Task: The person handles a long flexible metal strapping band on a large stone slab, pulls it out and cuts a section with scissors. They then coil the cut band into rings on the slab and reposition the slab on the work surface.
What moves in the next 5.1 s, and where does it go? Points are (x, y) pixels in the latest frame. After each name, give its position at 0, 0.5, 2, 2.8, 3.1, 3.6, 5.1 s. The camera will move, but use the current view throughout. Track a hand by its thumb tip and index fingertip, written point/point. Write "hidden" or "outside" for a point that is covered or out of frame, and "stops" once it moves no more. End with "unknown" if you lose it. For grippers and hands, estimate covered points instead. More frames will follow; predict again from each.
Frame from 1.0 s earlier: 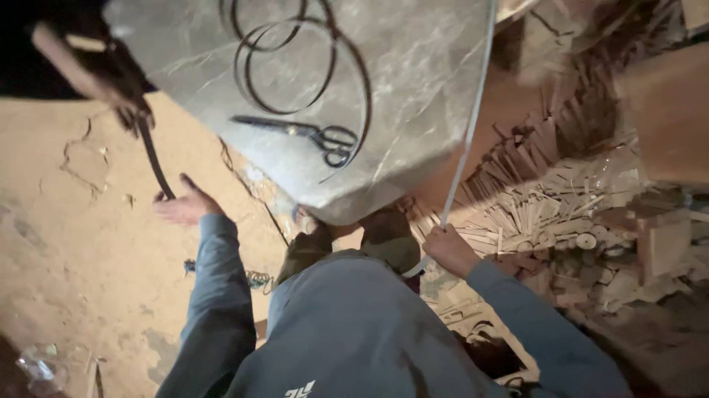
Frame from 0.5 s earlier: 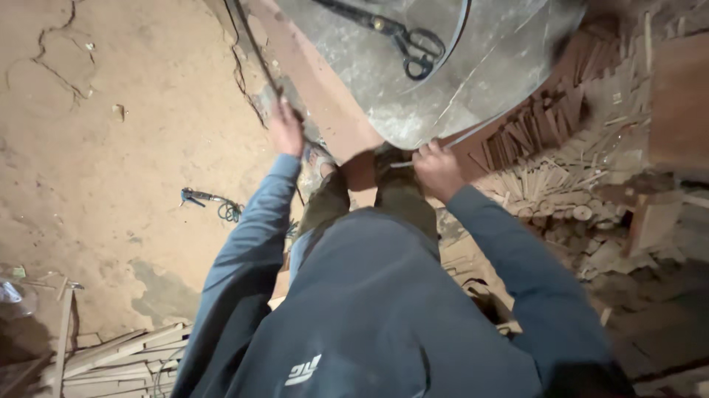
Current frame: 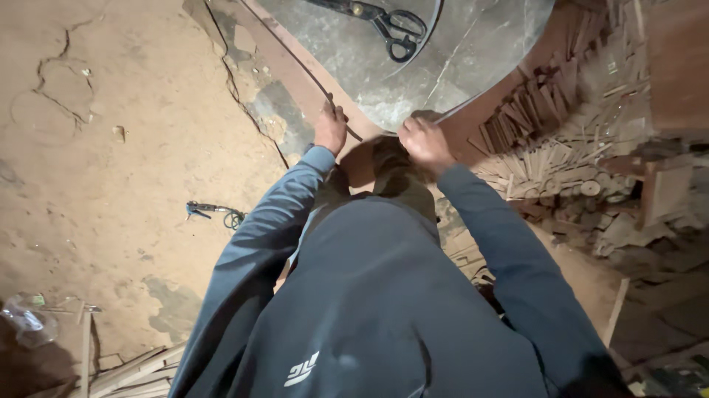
long grey flexible edging band: (310, 75) (314, 59) (452, 107) stops
left hand: (340, 102)/(331, 90) (363, 93)/(360, 107) (276, 134)/(281, 142) (259, 103)/(271, 111) (269, 101)/(278, 108) (312, 126)/(316, 136) (361, 93)/(357, 113)
right hand: (407, 142)/(407, 138) (399, 137)/(399, 135) (394, 129)/(396, 124) (396, 130)/(399, 124) (394, 130)/(398, 123) (396, 129)/(397, 123) (395, 129)/(393, 127)

